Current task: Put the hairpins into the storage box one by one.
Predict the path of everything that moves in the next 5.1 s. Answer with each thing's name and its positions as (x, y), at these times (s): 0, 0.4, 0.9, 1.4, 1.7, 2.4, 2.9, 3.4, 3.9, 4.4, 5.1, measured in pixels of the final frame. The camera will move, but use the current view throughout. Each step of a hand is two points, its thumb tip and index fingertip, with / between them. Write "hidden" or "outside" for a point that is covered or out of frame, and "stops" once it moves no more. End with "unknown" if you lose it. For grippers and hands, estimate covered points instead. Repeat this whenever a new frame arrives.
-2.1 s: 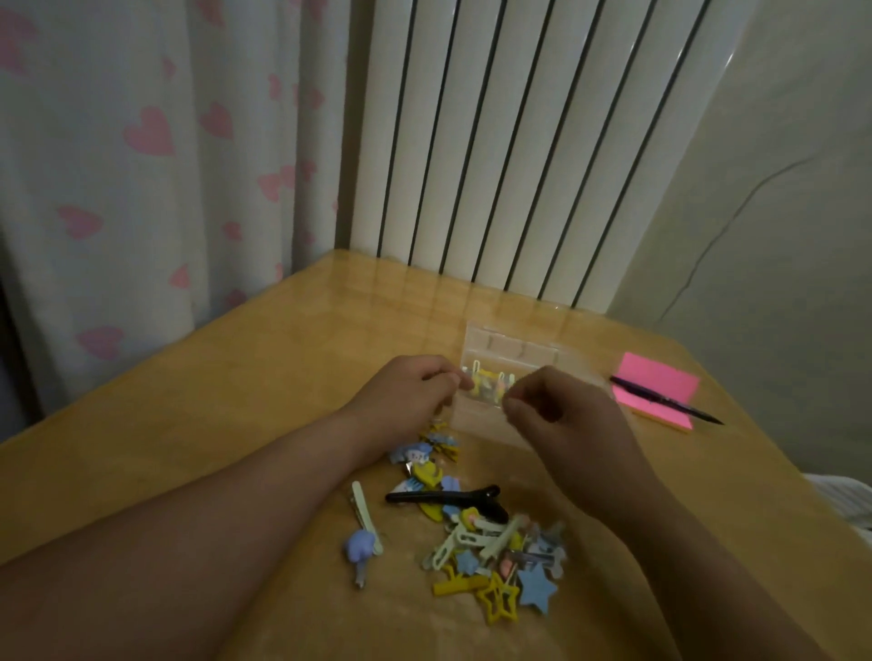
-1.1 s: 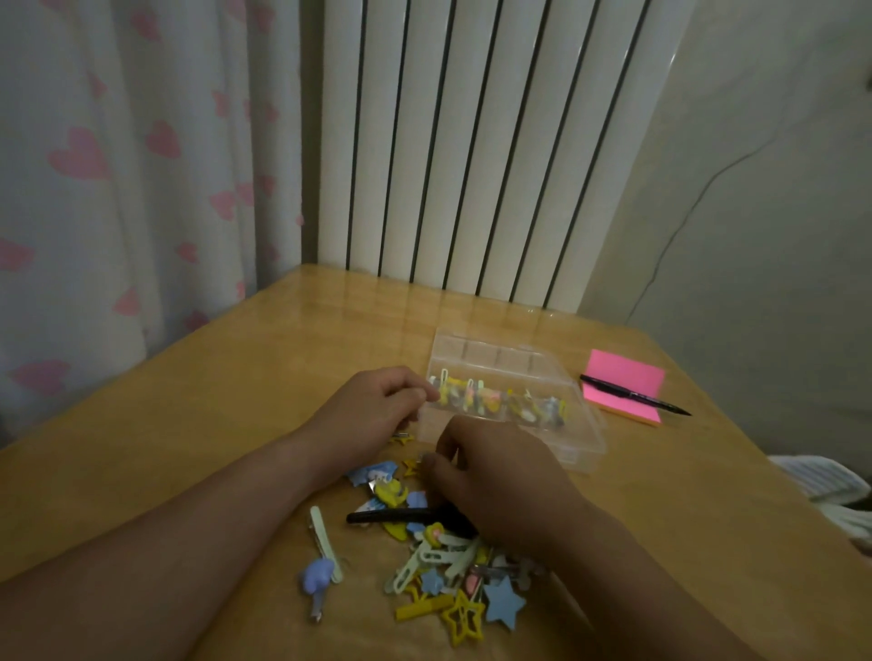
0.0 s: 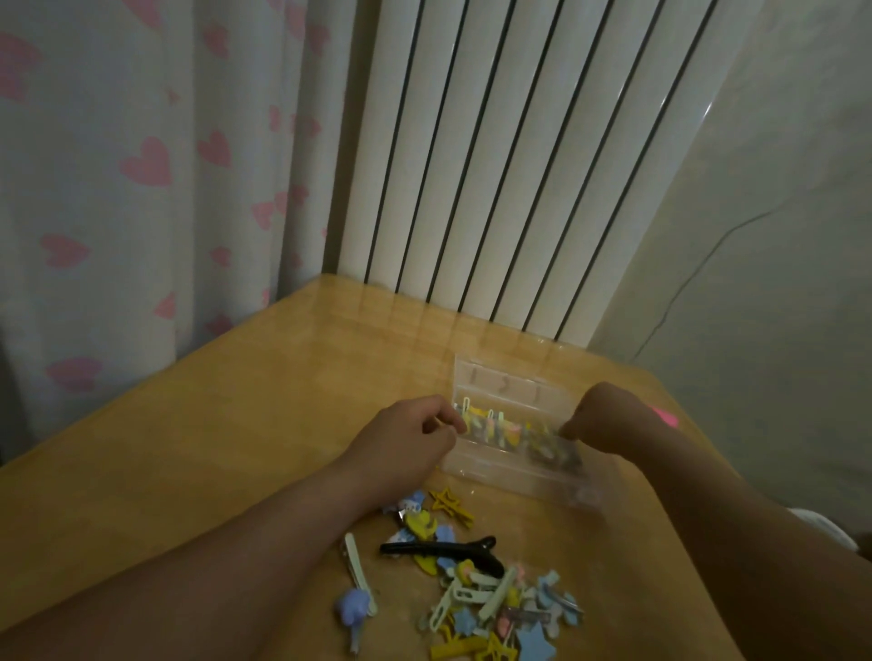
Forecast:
yellow star hair clip: (451, 507) (451, 507) (450, 507) (467, 503) (511, 436) (464, 440) (462, 445) (460, 450) stops
small yellow hair clip: (430, 470) (430, 470) (430, 470) (430, 470) (430, 470) (430, 470) (430, 470) (479, 428) (525, 389) (476, 443) hidden
left hand: (449, 424)/(464, 431) (443, 412)/(461, 401) (432, 421)/(445, 427) (440, 419)/(446, 429) (448, 421)/(463, 415) (442, 419)/(451, 406) (397, 390)/(416, 384) (387, 382)/(400, 377) (438, 398)/(443, 396) (457, 424)/(462, 415) (415, 379)/(433, 386)
right hand: (563, 435)/(583, 437) (529, 409)/(525, 421) (453, 499)/(463, 510) (478, 511)/(473, 503) (508, 444)/(508, 441) (458, 436)/(468, 447) (425, 455)/(415, 434) (410, 460)/(402, 451) (514, 389)/(514, 378) (488, 436)/(479, 441) (440, 442)/(435, 437)

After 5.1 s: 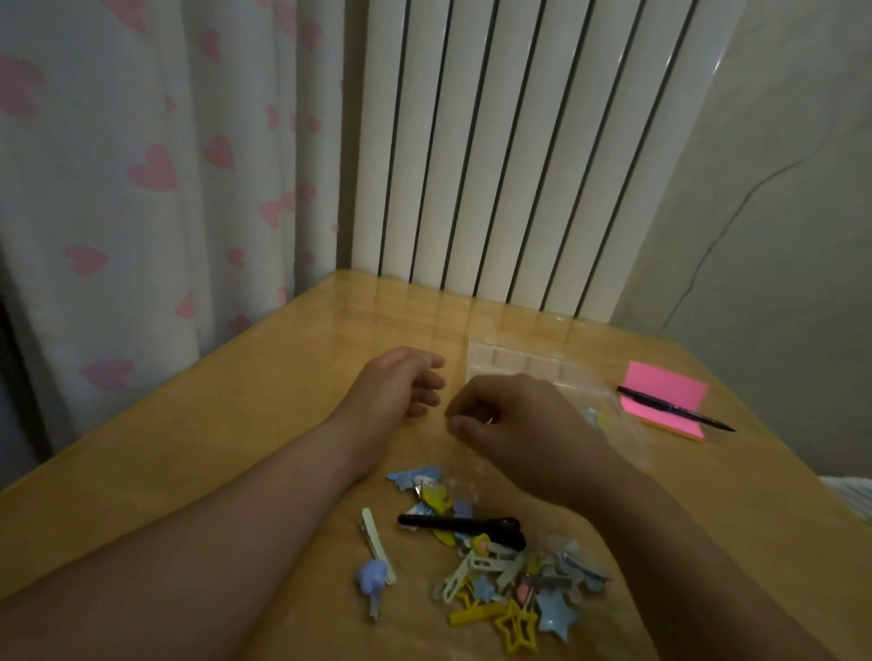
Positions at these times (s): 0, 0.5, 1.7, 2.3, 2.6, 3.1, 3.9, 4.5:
light blue hair clip: (411, 476) (398, 471) (500, 426) hidden hidden hidden (498, 441) (498, 441)
blue and white ornament hair clip: (424, 484) (424, 484) (424, 484) (424, 484) (408, 485) (473, 384) (504, 417) hidden
left hand: (426, 361)/(445, 366) (428, 362)/(444, 369) (473, 407)/(482, 403) (435, 381)/(453, 375) (437, 383)/(455, 378) (446, 386)/(462, 381) (468, 413)/(479, 404) (448, 389)/(460, 381)
right hand: (452, 418)/(447, 414) (405, 471)/(418, 466) (510, 407)/(502, 416) (437, 431)/(437, 428) (408, 479)/(428, 483) (476, 393)/(473, 391) (513, 412)/(512, 425) (464, 422)/(465, 423)

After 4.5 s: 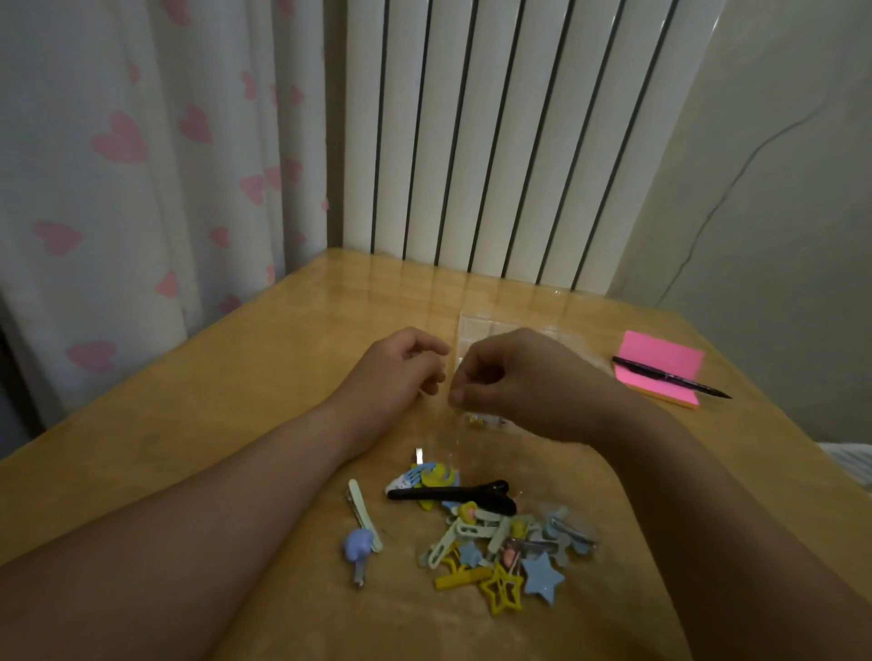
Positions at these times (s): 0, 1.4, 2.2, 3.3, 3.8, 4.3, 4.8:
round yellow ornament hair clip: (439, 476) (524, 354) (521, 407) hidden (516, 408) stops
blue and white snap clip: (407, 480) (407, 480) (407, 480) (398, 484) (465, 344) (492, 395) hidden
left hand: (437, 361)/(449, 352) (467, 381)/(474, 380) (468, 381)/(473, 382) (436, 362)/(450, 355) (444, 360)/(459, 357) (457, 372)/(470, 370) (435, 356)/(455, 354)
right hand: (451, 392)/(452, 393) (532, 351)/(535, 354) (534, 400)/(532, 409) (407, 476)/(392, 462) (471, 353)/(473, 352) (502, 389)/(511, 390) (457, 380)/(462, 385)

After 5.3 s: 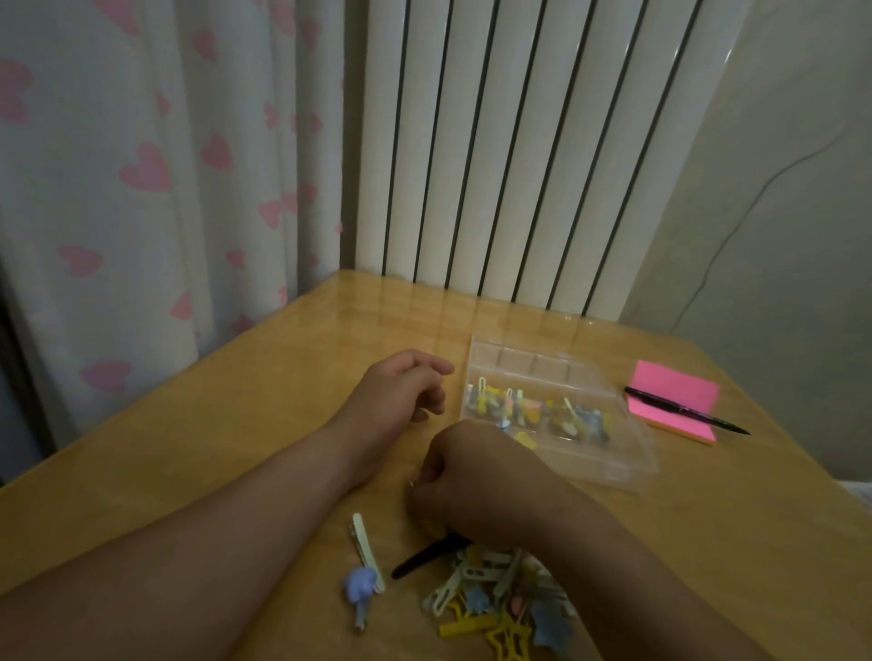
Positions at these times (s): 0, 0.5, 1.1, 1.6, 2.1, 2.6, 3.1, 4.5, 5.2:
long yellow hair clip: (413, 493) (488, 402) (474, 417) hidden hidden hidden hidden hidden hidden
long mint alligator clip: (368, 551) (368, 551) (368, 551) (368, 551) (457, 387) (492, 415) (491, 419) hidden hidden
purple ornament hair clip: (360, 587) (360, 587) (360, 587) (360, 587) (360, 587) (360, 587) (360, 587) (513, 420) (512, 430)
left hand: (430, 379)/(452, 374) (450, 391)/(467, 388) (451, 392)/(472, 399) (425, 372)/(449, 372) (441, 380)/(459, 374) (469, 407)/(479, 415) stops
right hand: (415, 490)/(436, 502) (506, 391)/(511, 388) (482, 390)/(490, 397) (384, 477)/(406, 480) (452, 385)/(458, 397) (500, 403)/(511, 399) (500, 399)/(503, 402) (510, 410)/(532, 410) (517, 393)/(523, 403)

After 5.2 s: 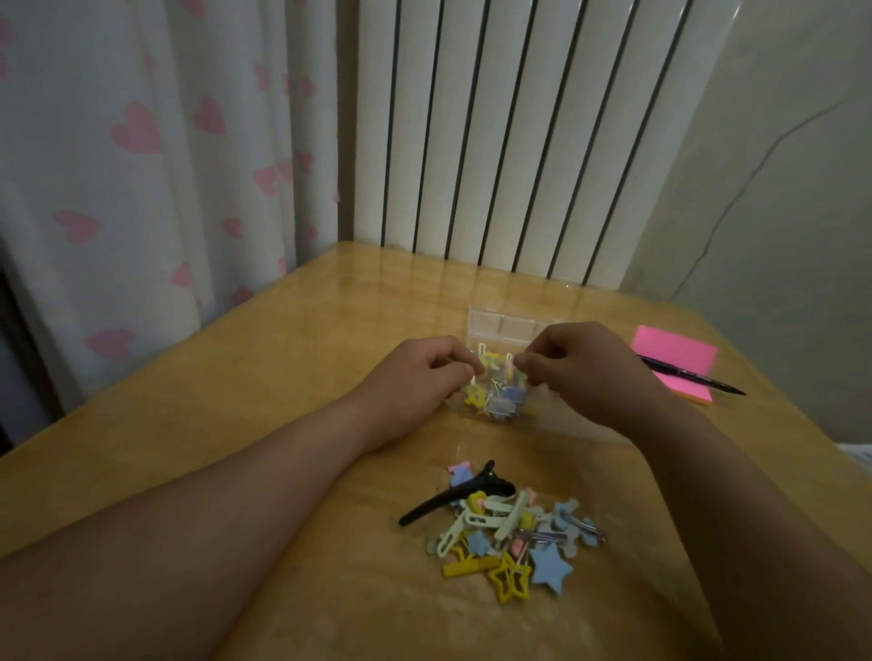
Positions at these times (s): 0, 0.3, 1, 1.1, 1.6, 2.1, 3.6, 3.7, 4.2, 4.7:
blue flower hair clip: (461, 476) (461, 476) (446, 451) (467, 408) (529, 390) (531, 397) stops
mint clip with yellow-pink flower: (477, 502) (477, 502) (477, 502) (477, 502) (477, 502) (477, 502) (565, 381) (558, 382) (547, 391) hidden
right hand: (517, 355)/(523, 365) (482, 393)/(486, 395) (439, 417)/(459, 433) (459, 374)/(470, 389) (535, 379)/(545, 379) (538, 365)/(540, 374) (570, 372)/(570, 368) (570, 386)/(573, 381) (550, 382)/(559, 396) (472, 468)/(473, 465)

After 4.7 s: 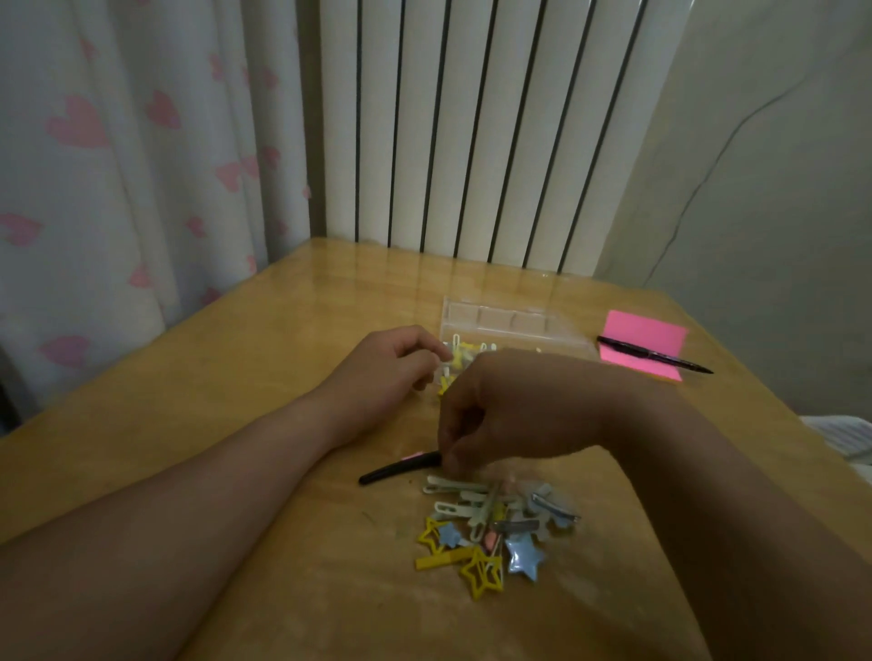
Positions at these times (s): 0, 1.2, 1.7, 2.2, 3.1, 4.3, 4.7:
mint slotted hair clip: (454, 482) (534, 388) hidden hidden hidden hidden hidden
mint slotted hair clip: (474, 497) (474, 497) (474, 497) (467, 495) (548, 365) hidden hidden
long mint hair clip: (485, 508) (485, 508) (485, 508) (485, 508) (485, 508) (486, 499) (485, 368)
right hand: (443, 458)/(445, 455) (534, 383)/(544, 385) (514, 365)/(522, 366) (463, 499)/(455, 487) (558, 365)/(565, 348) (499, 488)/(468, 488) (496, 381)/(488, 385)

